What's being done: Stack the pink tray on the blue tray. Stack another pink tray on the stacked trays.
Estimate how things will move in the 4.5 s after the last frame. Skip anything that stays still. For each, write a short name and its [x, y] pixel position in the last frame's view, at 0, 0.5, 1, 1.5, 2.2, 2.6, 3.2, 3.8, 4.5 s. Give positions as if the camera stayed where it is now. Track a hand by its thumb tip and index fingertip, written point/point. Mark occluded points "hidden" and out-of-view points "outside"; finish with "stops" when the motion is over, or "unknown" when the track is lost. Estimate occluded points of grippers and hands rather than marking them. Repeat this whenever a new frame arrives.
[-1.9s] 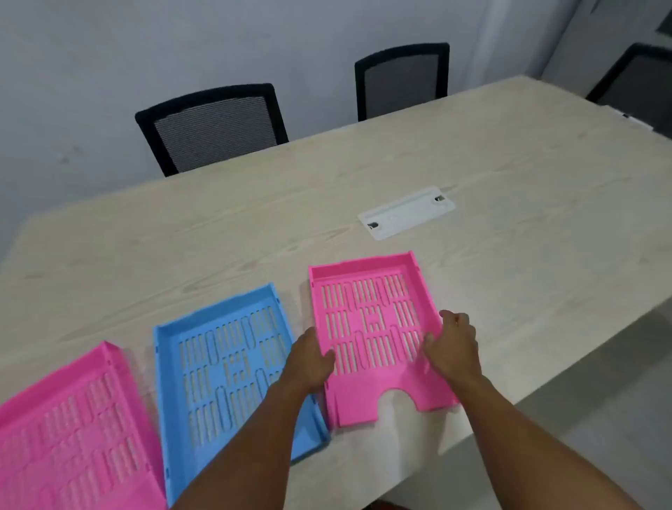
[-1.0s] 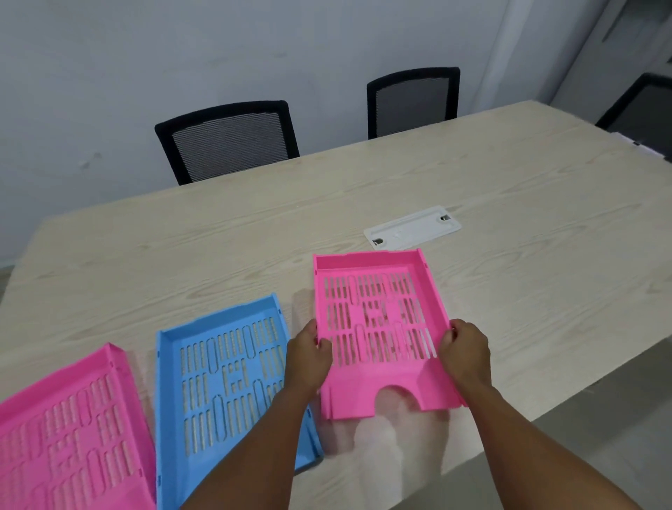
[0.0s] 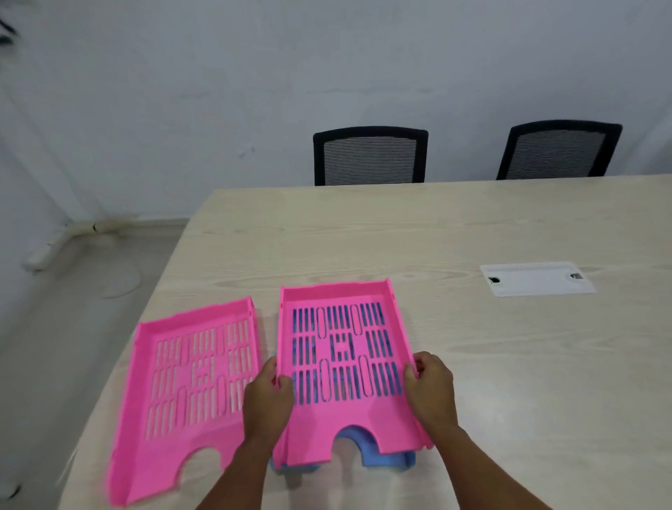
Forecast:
pink plastic letter tray: [343, 364] [342, 363] [340, 366] [341, 366] [347, 341] stops
pink plastic letter tray: [197, 387] [197, 387] [197, 387] [197, 387] [197, 387] [197, 387] [197, 387] [205, 383] [197, 370]
left hand: [282, 378]/[274, 354] [280, 376]/[273, 352] [276, 380]/[272, 357] [277, 371]/[281, 365] [289, 344]/[302, 354] [280, 346]/[277, 335] [202, 374]/[206, 364] [136, 412]/[146, 395] [111, 422]/[107, 403]
right hand: [412, 366]/[407, 367] [409, 367]/[403, 366] [406, 373]/[401, 372] [408, 367]/[395, 381] [411, 341]/[403, 359] [403, 340]/[408, 328] [324, 343]/[324, 330] [236, 370]/[245, 346] [242, 365]/[235, 343]

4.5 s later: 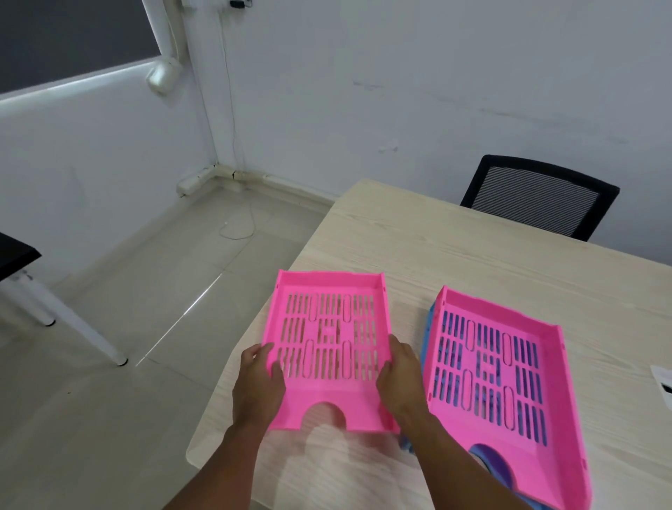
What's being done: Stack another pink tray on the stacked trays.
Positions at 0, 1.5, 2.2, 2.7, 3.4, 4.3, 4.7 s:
blue plastic letter tray: [483, 395] [483, 395] [483, 395] [483, 395] [483, 395] [499, 395] [500, 394]
pink plastic letter tray: [329, 344] [505, 374] [502, 373] [508, 373] [502, 372] stops
left hand: [274, 363]/[272, 343] [449, 369]/[449, 344] [443, 372]/[447, 347] [452, 372]/[459, 347] [450, 362]/[454, 357] [471, 362]/[455, 369] [471, 366]/[459, 355]
right hand: [391, 364]/[385, 338] [606, 430]/[602, 403] [604, 431]/[602, 401] [611, 430]/[608, 403] [606, 424]/[584, 412] [582, 406]/[548, 409] [584, 406]/[548, 405]

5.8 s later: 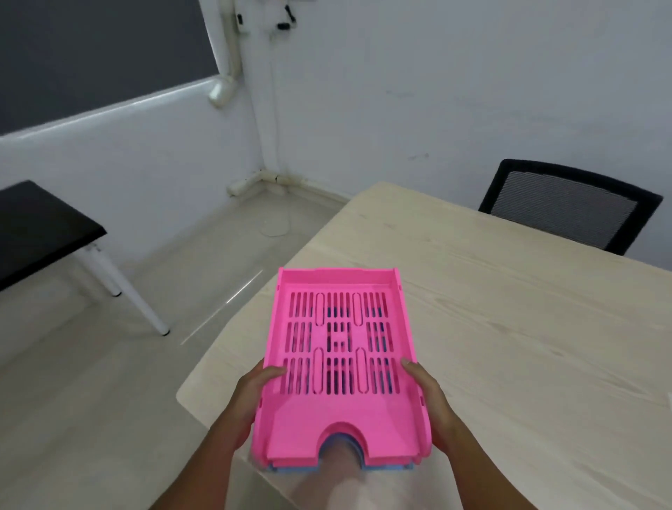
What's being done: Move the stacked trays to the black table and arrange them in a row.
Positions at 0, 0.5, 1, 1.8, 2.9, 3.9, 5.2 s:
pink plastic letter tray: [339, 364] [188, 343] [59, 351] outside outside outside outside
blue plastic letter tray: [339, 373] [195, 352] [73, 359] outside outside outside outside
pink plastic letter tray: [339, 353] [200, 335] [75, 346] outside outside outside outside
left hand: [287, 370]/[292, 366] [121, 361]/[137, 357] outside outside outside outside outside
right hand: [399, 361]/[385, 365] [237, 323]/[235, 333] [105, 315]/[111, 329] outside outside outside outside

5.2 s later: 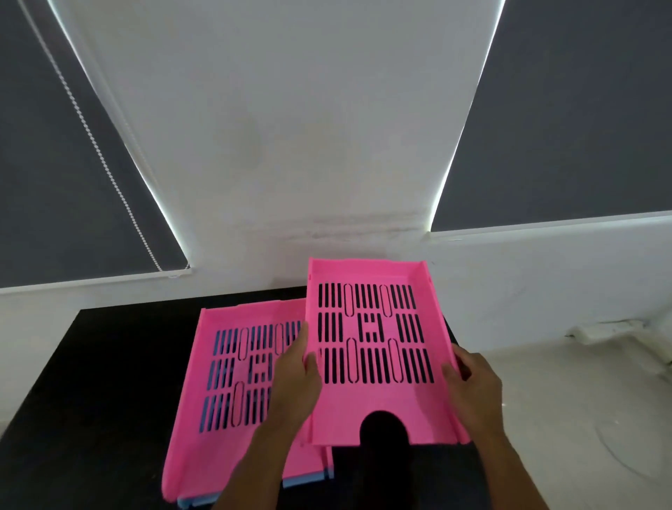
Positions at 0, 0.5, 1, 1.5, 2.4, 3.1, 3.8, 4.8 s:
pink plastic letter tray: [255, 387] [255, 387] [255, 387] [255, 387] [255, 387] [249, 367] [126, 403] [139, 421]
pink plastic letter tray: [373, 343] [395, 360] [399, 374] [397, 375] [391, 376] stops
left hand: [312, 353]/[302, 319] [354, 375]/[342, 342] [362, 390]/[352, 359] [360, 385]/[353, 356] [197, 398]/[194, 368] [166, 401]/[176, 387] outside/[14, 448] [4, 481]/[23, 468]
right hand: [447, 362]/[448, 341] [466, 368]/[462, 353] [464, 377]/[459, 368] [462, 373]/[463, 371] [311, 383]/[322, 368] [299, 396]/[314, 370] [154, 420]/[164, 398] [151, 450]/[172, 410]

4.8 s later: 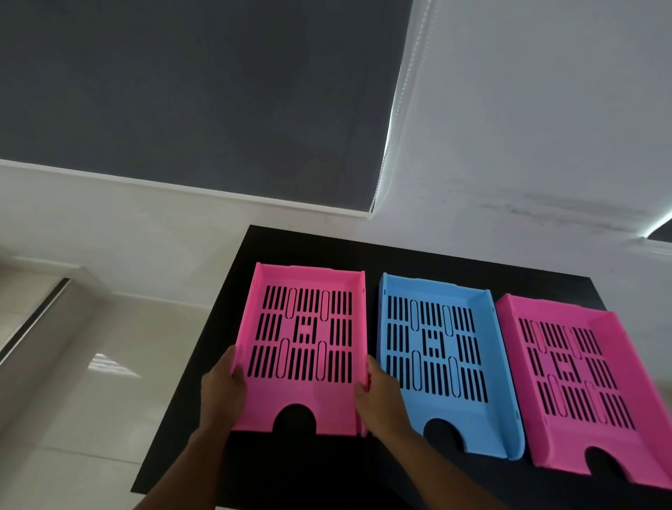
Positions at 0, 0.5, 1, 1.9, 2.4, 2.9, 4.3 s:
pink plastic letter tray: [303, 342] [305, 341] [300, 338] [300, 338] [303, 337] [305, 335] [318, 303]
blue plastic letter tray: [435, 355] [435, 355] [435, 355] [440, 357] [441, 357] [442, 356] [444, 315]
pink plastic letter tray: [570, 381] [570, 381] [570, 381] [570, 381] [557, 371] [559, 372] [549, 331]
left hand: [238, 365]/[247, 358] [255, 349]/[251, 329] [379, 362]/[356, 339] [392, 373]/[376, 342] [396, 372]/[379, 340] [397, 368]/[379, 338] [404, 321]/[389, 298]
right hand: [359, 379]/[371, 348] [371, 371]/[379, 344] [468, 387]/[477, 367] [511, 404]/[527, 371] [512, 404]/[515, 374] [514, 403]/[513, 385] [512, 353]/[513, 340]

